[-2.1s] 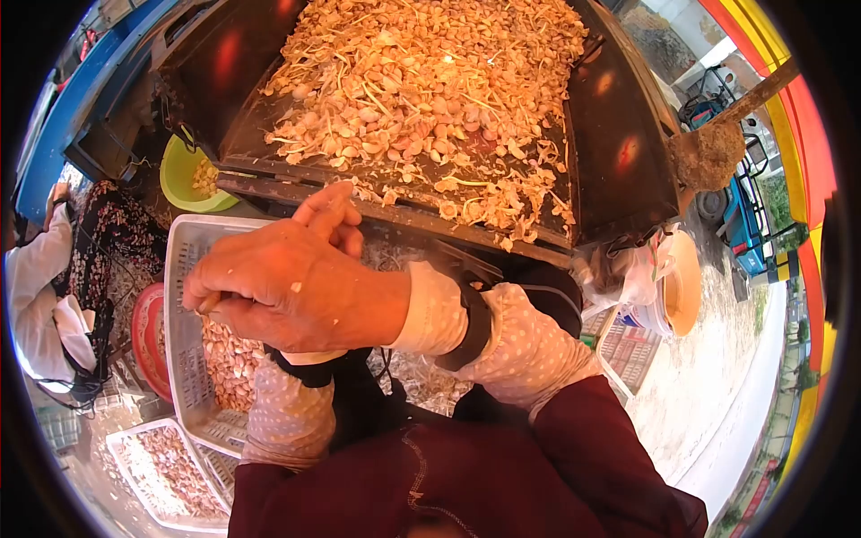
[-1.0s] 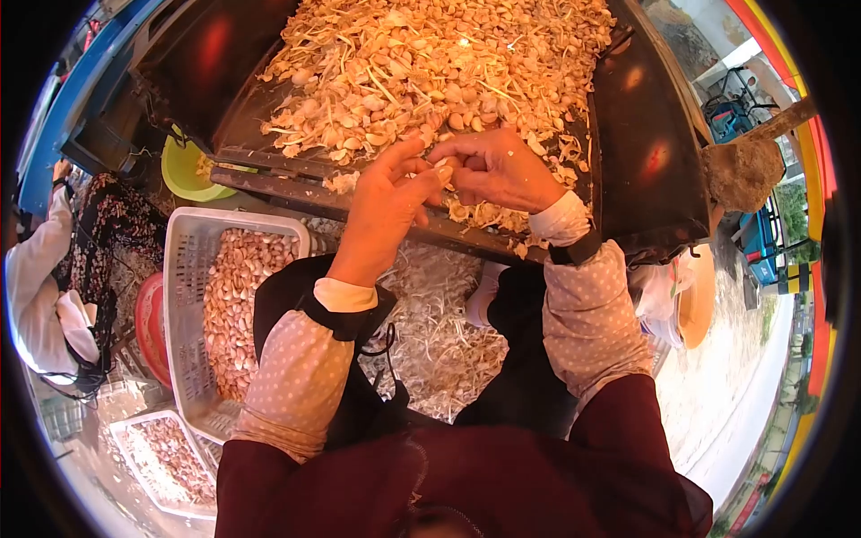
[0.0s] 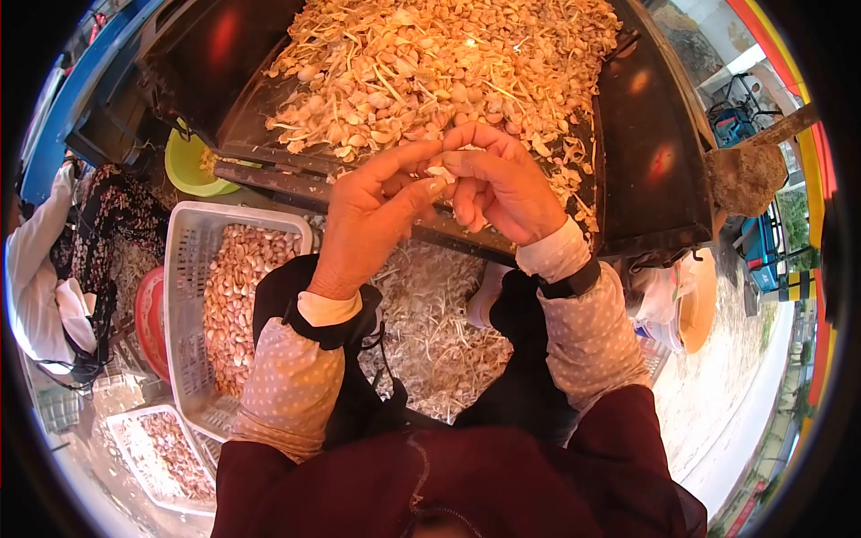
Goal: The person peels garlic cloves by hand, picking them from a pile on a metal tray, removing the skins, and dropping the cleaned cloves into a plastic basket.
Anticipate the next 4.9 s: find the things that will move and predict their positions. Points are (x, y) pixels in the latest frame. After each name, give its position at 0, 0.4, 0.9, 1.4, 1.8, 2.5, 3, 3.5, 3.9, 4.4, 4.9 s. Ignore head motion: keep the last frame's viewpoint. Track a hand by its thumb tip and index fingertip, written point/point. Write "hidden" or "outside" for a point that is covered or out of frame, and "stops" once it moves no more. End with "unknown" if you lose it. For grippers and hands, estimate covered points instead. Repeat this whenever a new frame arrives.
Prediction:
garlic clove with loose pale skin: (440, 175) (479, 241) (474, 268) (467, 305) (366, 249) hidden hidden hidden hidden hidden hidden
garlic clove: hidden hidden hidden hidden hidden hidden (464, 121) (430, 164) (516, 397) (469, 274) (442, 207)
left hand: (424, 178)/(431, 148) (456, 262)/(458, 213) (536, 513)/(580, 509) (481, 357)/(493, 334) (370, 270)/(356, 229) (184, 260)/(195, 230) (410, 174)/(419, 162) (419, 172)/(426, 151) (456, 373)/(477, 352) (484, 441)/(503, 445) (434, 215)/(445, 189)
right hand: (459, 155)/(444, 151) (507, 239)/(466, 212) (608, 491)/(584, 486) (483, 395)/(498, 353) (407, 243)/(378, 224) (428, 137)/(424, 134) (468, 144)/(468, 139) (445, 161)/(437, 142) (543, 335)/(529, 337) (595, 433)/(590, 433) (460, 217)/(442, 195)

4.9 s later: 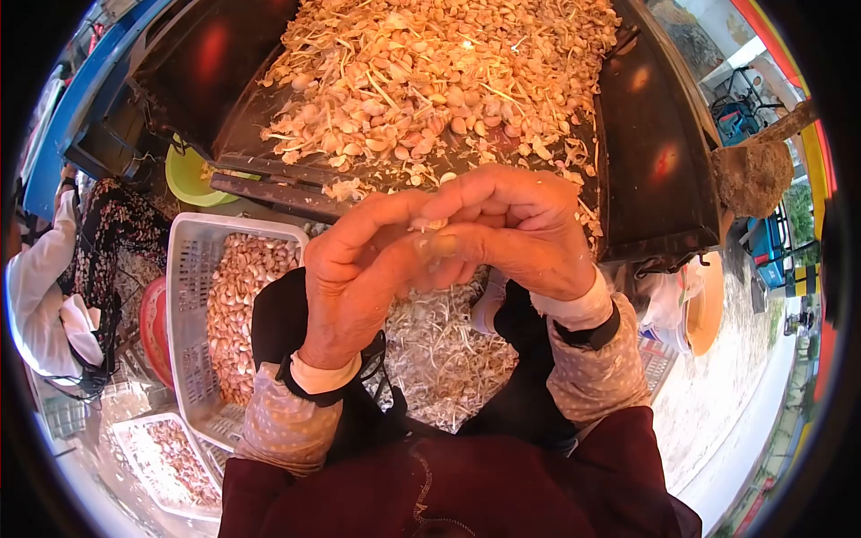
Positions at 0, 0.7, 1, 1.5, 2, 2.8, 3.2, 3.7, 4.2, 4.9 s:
garlic clove: (429, 225) (363, 219) (396, 226) (366, 226) (369, 227) (372, 227) hidden hidden hidden hidden
garlic clove: hidden hidden (414, 176) (372, 214) (374, 215) (377, 216) hidden hidden hidden hidden
garlic clove: hidden hidden hidden hidden hidden hidden (396, 172) (380, 231) (388, 243) hidden
left hand: (422, 233)/(433, 205) (364, 189)/(378, 194) (398, 194)/(416, 195) (366, 191)/(388, 194) (367, 191)/(388, 196) (367, 193)/(388, 193) (376, 189)/(382, 167) (363, 192)/(387, 193) (391, 197)/(410, 201) (426, 213)/(423, 197)
right hand: (447, 235)/(429, 211) (453, 177)/(455, 166) (433, 174)/(434, 161) (455, 163)/(445, 131) (435, 157)/(443, 156) (400, 158)/(404, 150) (399, 166)/(391, 154) (389, 239)/(389, 213) (483, 159)/(473, 146) (421, 189)/(417, 191)

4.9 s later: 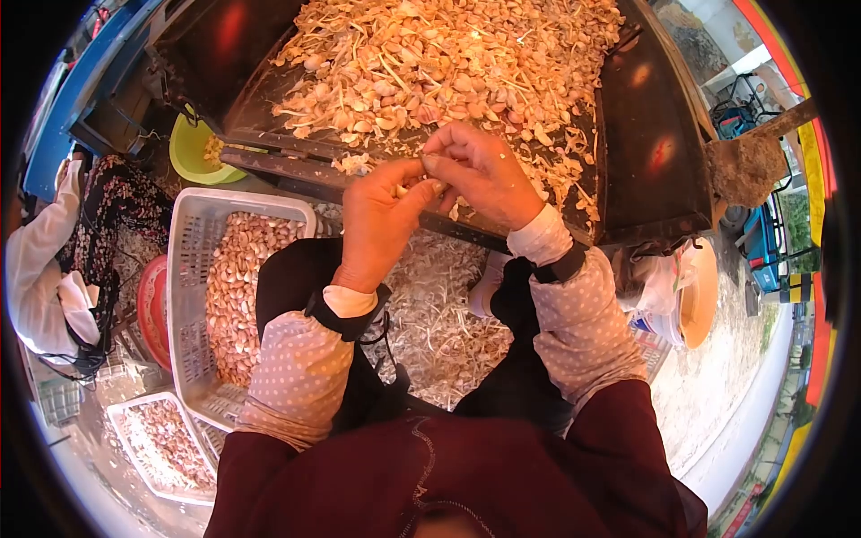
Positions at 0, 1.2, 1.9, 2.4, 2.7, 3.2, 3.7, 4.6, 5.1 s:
large pale garlic clove: hidden hidden hidden (425, 164) (428, 191) hidden hidden hidden hidden
yellowish garlic clove: hidden hidden hidden hidden hidden hidden hidden (442, 181) (472, 202)
left hand: (436, 182)/(433, 169) (413, 181)/(423, 174) (418, 165)/(429, 161) (416, 168)/(427, 156) (414, 201)/(433, 176) outside/(582, 535) (182, 263)/(197, 248) (436, 179)/(437, 177) (452, 187)/(461, 196)
right hand: (433, 159)/(428, 162) (502, 100)/(495, 94) (458, 157)/(459, 149) (437, 177)/(430, 150) (477, 164)/(457, 140) (556, 95)/(545, 92) (499, 120)/(499, 111) (459, 197)/(431, 118) (479, 220)/(468, 147)

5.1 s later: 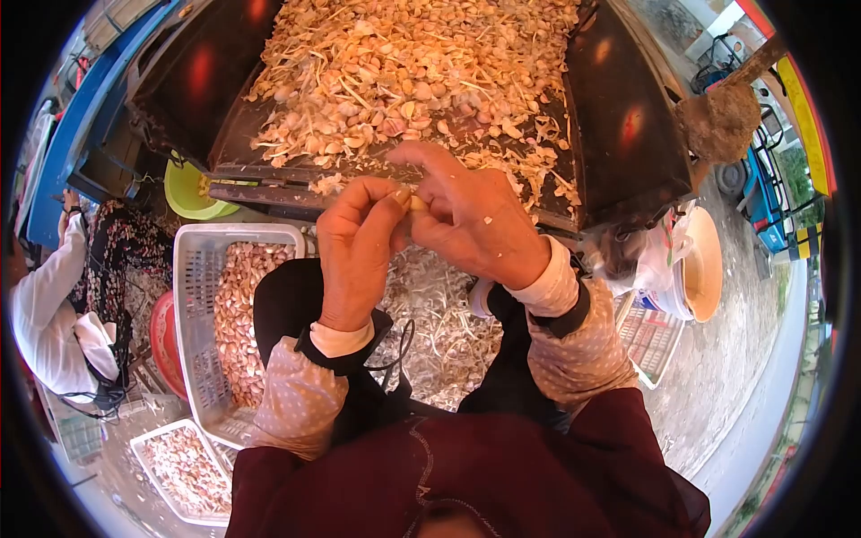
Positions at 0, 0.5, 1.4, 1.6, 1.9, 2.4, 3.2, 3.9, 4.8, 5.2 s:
yellowish garlic clove: (417, 203) (517, 268) hidden hidden hidden hidden hidden hidden hidden hidden
garlic clove: hidden hidden hidden hidden hidden hidden (396, 175) (422, 235) (443, 318) (377, 220)
left hand: (397, 192)/(408, 199) (413, 199)/(421, 221) (492, 497)/(500, 508) (525, 527)/outside (528, 375)/(537, 352) (385, 166)/(395, 164) (395, 168)/(403, 163) (415, 252)/(414, 214) (427, 319)/(441, 275) (369, 193)/(395, 203)
right hand: (426, 219)/(404, 153) (516, 280)/(500, 223) (574, 506)/(565, 512) (601, 521)/(600, 534) (571, 385)/(575, 367) (627, 285)/(632, 274) (448, 135)/(448, 124) (440, 238)/(415, 216) (448, 309)/(456, 289) (420, 133)/(434, 122)

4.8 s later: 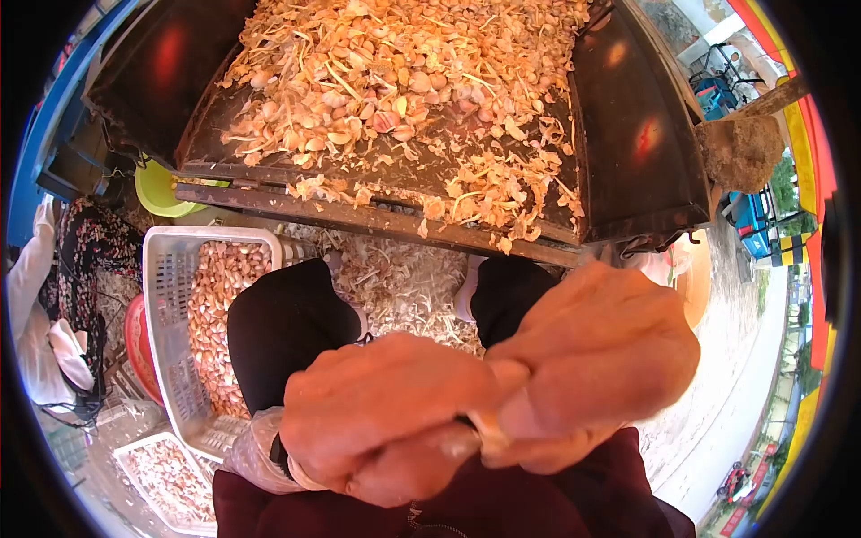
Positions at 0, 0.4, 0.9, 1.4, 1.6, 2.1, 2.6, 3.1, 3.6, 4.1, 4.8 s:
garlic clove: (488, 430) (370, 242) (347, 235) hidden hidden hidden hidden hidden hidden hidden hidden
small garlic clove: hidden hidden hidden hidden hidden hidden hidden hidden (411, 166) (457, 241) hidden
left hand: (458, 414)/(482, 368) (361, 209)/(392, 222) (338, 201)/(365, 213) (154, 255)/(168, 230) (177, 317)/(170, 305) (158, 244)/(186, 215) (373, 174)/(389, 173) (391, 173)/(404, 175) (405, 181)/(406, 144) (438, 272)/(432, 217) outside
right hand: (501, 430)/(512, 404) (419, 132)/(435, 119) (483, 144)/(479, 138) (621, 367)/(619, 362) (577, 405)/(579, 403) (595, 247)/(583, 243) (485, 121)/(490, 117) (463, 125)/(474, 127) (425, 153)/(405, 154) (494, 233)/(458, 212) outside

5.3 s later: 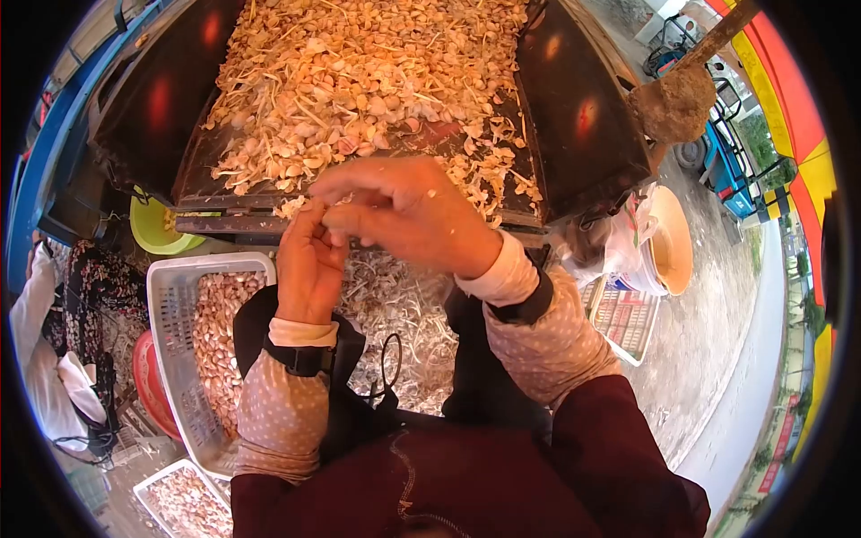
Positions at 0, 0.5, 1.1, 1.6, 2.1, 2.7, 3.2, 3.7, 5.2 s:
garlic clove: hidden hidden hidden hidden (372, 195) (404, 272) (457, 391) (318, 228) hidden
left hand: (319, 205)/(329, 197) (337, 199)/(347, 192) (355, 203)/(382, 208) (355, 199)/(369, 192) (362, 215)/(369, 193) (467, 423)/(498, 416) (428, 374)/(460, 326) (314, 193)/(329, 205) (337, 200)/(353, 187)
right hand: (344, 224)/(330, 185) (473, 153)/(473, 150) (407, 126)/(408, 120) (410, 129)/(411, 130) (385, 185)/(373, 180) (528, 486)/(524, 482) (457, 347)/(461, 331) (378, 145)/(382, 141) (354, 197)/(342, 193)

